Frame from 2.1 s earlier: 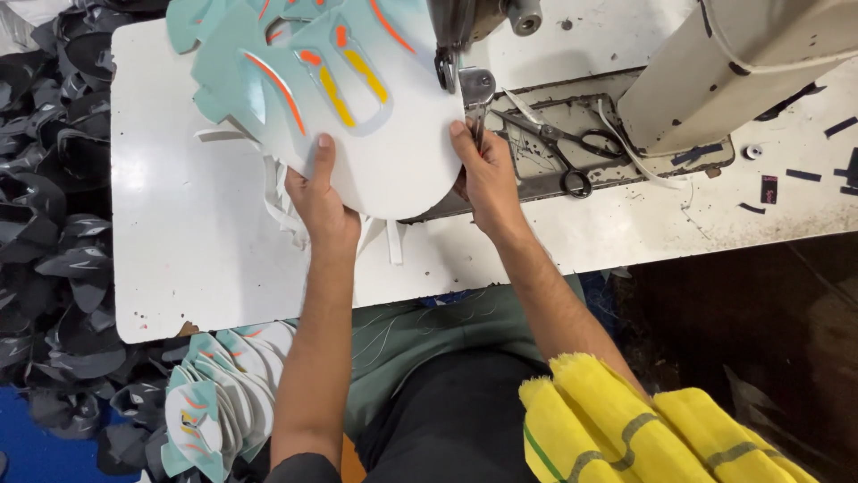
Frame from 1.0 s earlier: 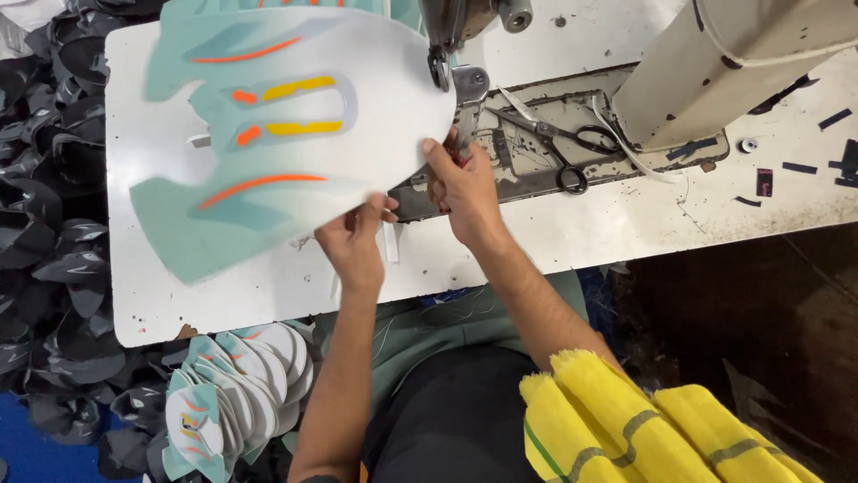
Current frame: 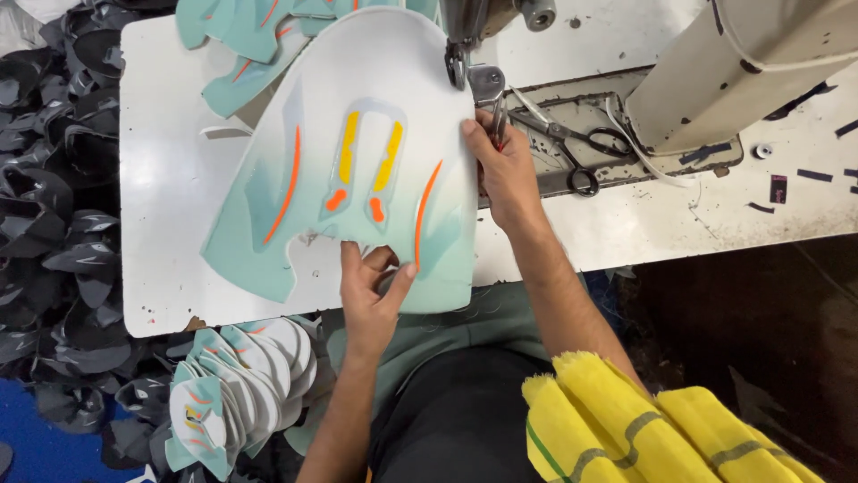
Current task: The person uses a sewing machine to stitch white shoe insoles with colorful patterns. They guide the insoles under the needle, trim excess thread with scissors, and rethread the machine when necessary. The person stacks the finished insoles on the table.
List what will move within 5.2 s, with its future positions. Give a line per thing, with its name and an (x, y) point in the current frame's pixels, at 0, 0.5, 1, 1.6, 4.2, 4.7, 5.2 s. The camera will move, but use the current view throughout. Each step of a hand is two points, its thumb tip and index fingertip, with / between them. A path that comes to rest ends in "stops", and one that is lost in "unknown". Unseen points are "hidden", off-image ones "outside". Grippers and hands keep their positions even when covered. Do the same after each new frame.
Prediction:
white and mint shoe upper: (362, 168) (358, 123) (355, 83) (339, 34) (272, 13) (240, 130) (238, 141)
red thread snips: (499, 123) (491, 125) (489, 128) (493, 156) hidden hidden (351, 167)
left hand: (411, 267)/(369, 229) (412, 205)/(353, 164) (413, 147)/(350, 113) (399, 69)/(334, 41) (355, 43)/outside (325, 171)/(252, 152) (324, 184)/(254, 163)
right hand: (467, 123)/(455, 124) (464, 123)/(452, 130) (467, 125)/(454, 130) (473, 153)/(468, 170) unknown

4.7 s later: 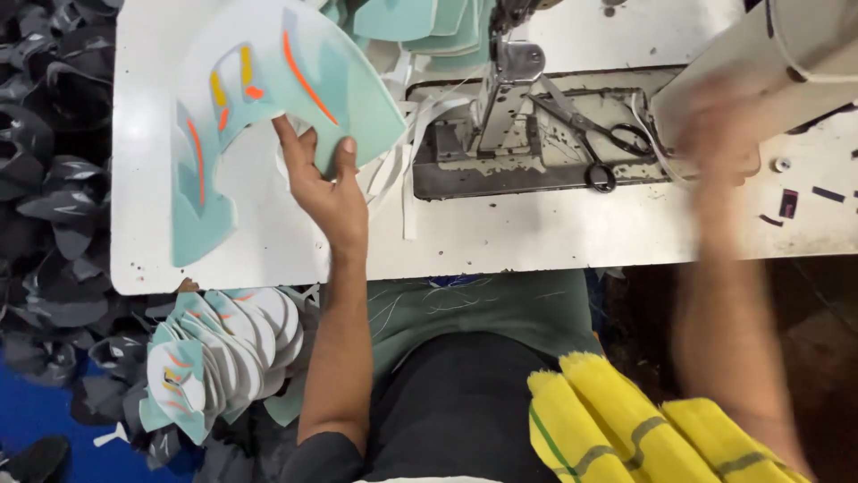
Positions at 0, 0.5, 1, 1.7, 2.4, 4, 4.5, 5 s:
white and mint shoe upper: (261, 87) (260, 99) (158, 108) outside outside outside outside outside
stack of white and mint shoe uppers: (422, 24) (422, 24) (422, 24) (422, 24) outside outside outside outside
red thread snips: hidden (408, 135) (451, 169) (486, 195) stops
left hand: (348, 140)/(272, 112) (347, 154)/(275, 124) (266, 185)/(176, 161) (391, 21)/outside outside outside outside outside
right hand: (640, 145)/(626, 144) (419, 128)/(421, 162) (448, 185)/(447, 159) (586, 6)/(580, 4) outside outside outside outside

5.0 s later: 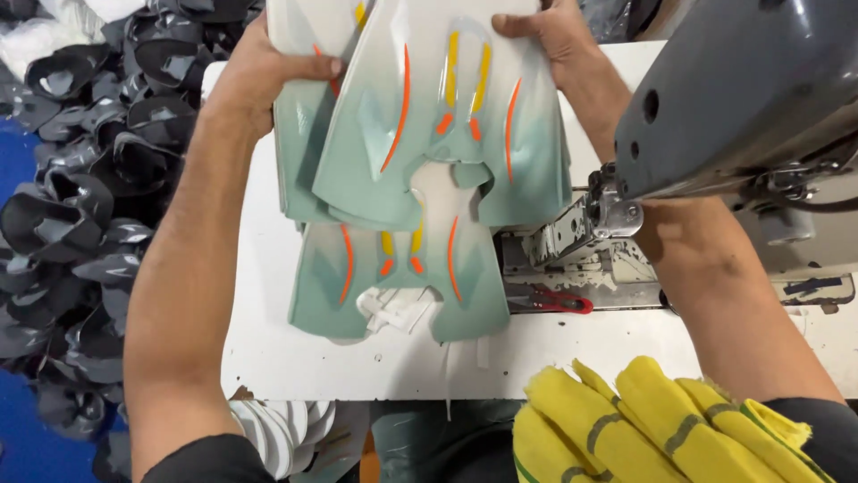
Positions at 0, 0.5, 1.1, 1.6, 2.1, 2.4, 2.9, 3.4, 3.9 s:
white and mint shoe upper: (449, 101) (415, 102) (211, 168) (175, 251) (233, 249) (230, 264) (219, 254) outside (234, 309)
stack of white and mint shoe uppers: (409, 114) (394, 126) (215, 233) (201, 343) (279, 295) (278, 301) (293, 283) (274, 335) (285, 285)
white and mint shoe upper: (399, 262) (399, 262) (374, 331) (398, 238) (315, 155) (295, 164) (287, 181) (236, 257) (236, 222)
left hand: (337, 73)/(330, 24) (275, 78)/(285, 65) (132, 195)/(168, 151) (224, 351)/(232, 307) (356, 375)/(350, 353) (295, 346)/(221, 305) (251, 319)/(214, 292) (21, 468)/outside (334, 331)/(278, 299)

